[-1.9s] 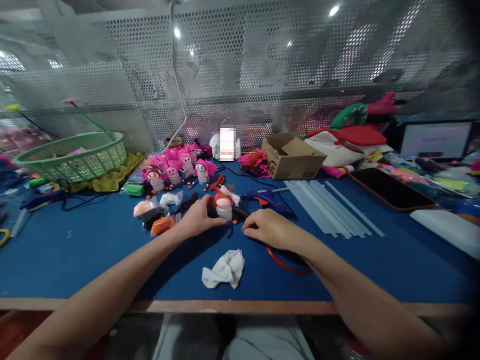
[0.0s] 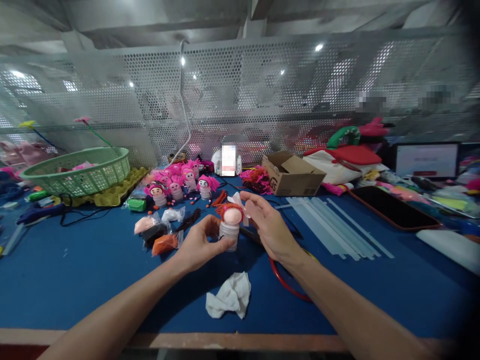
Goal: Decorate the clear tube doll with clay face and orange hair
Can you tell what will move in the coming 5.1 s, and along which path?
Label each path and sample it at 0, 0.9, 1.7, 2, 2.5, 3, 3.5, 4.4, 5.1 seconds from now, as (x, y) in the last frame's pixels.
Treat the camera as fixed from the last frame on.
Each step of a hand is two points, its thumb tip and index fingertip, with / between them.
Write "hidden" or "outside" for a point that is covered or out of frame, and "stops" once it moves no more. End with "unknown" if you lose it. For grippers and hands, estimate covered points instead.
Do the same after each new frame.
left hand: (234, 241)/(226, 231) (235, 244)/(228, 228) (234, 244)/(227, 229) (234, 245)/(228, 230) (234, 234)/(226, 227) (233, 211)/(222, 200) (235, 211)/(226, 202) (232, 196)/(227, 196) (215, 217)/(215, 208)
right hand: (243, 203)/(238, 195) (238, 216)/(235, 211) (235, 221)/(232, 210) (234, 220)/(230, 208) (227, 229)/(224, 216) (229, 230)/(225, 219) (229, 230)/(227, 218) (228, 224)/(226, 216) (226, 230)/(225, 213)

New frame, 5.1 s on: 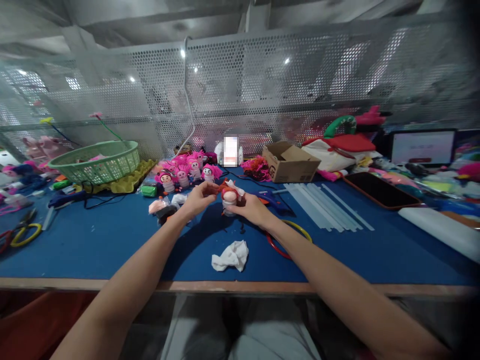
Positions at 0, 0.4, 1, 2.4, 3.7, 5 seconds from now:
clear tube doll with orange hair: (229, 200) (235, 190) (230, 198) (224, 202) stops
left hand: (218, 196)/(218, 189) (222, 205)/(225, 194) (223, 212)/(223, 206) (227, 199)/(222, 185) (228, 195)/(227, 181) (227, 200)/(230, 183)
right hand: (228, 207)/(227, 194) (233, 193)/(231, 188) (227, 204)/(227, 195) (224, 210)/(221, 195) stops

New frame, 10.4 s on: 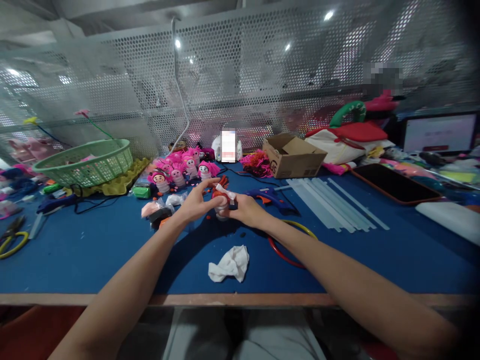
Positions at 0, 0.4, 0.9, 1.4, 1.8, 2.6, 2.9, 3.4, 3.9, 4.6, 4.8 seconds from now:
left hand: (223, 199)/(221, 181) (223, 197)/(224, 181) (224, 198)/(224, 181) (221, 199)/(222, 183) (214, 196)/(212, 176) (223, 201)/(221, 184) (224, 207)/(221, 183) (226, 209)/(221, 182) (225, 206)/(219, 181) (221, 206)/(217, 182) (221, 207)/(217, 182)

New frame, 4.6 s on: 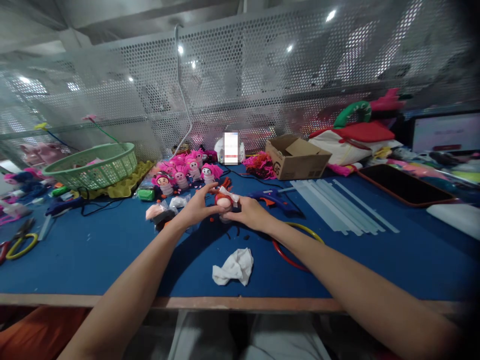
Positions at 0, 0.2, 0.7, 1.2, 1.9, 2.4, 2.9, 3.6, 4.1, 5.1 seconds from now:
left hand: (225, 208)/(220, 185) (224, 209)/(220, 184) (221, 204)/(218, 183) (229, 206)/(224, 181) (229, 203)/(223, 182) (228, 202)/(223, 182) (219, 198)/(219, 181) (226, 203)/(224, 184) stops

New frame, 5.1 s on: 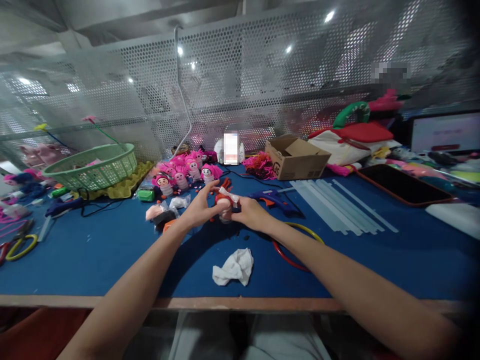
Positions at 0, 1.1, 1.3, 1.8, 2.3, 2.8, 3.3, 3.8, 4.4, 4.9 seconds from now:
left hand: (227, 206)/(222, 182) (228, 209)/(222, 180) (227, 207)/(222, 180) (228, 206)/(223, 181) (220, 201)/(219, 183) (223, 203)/(222, 195) (224, 212)/(222, 190) stops

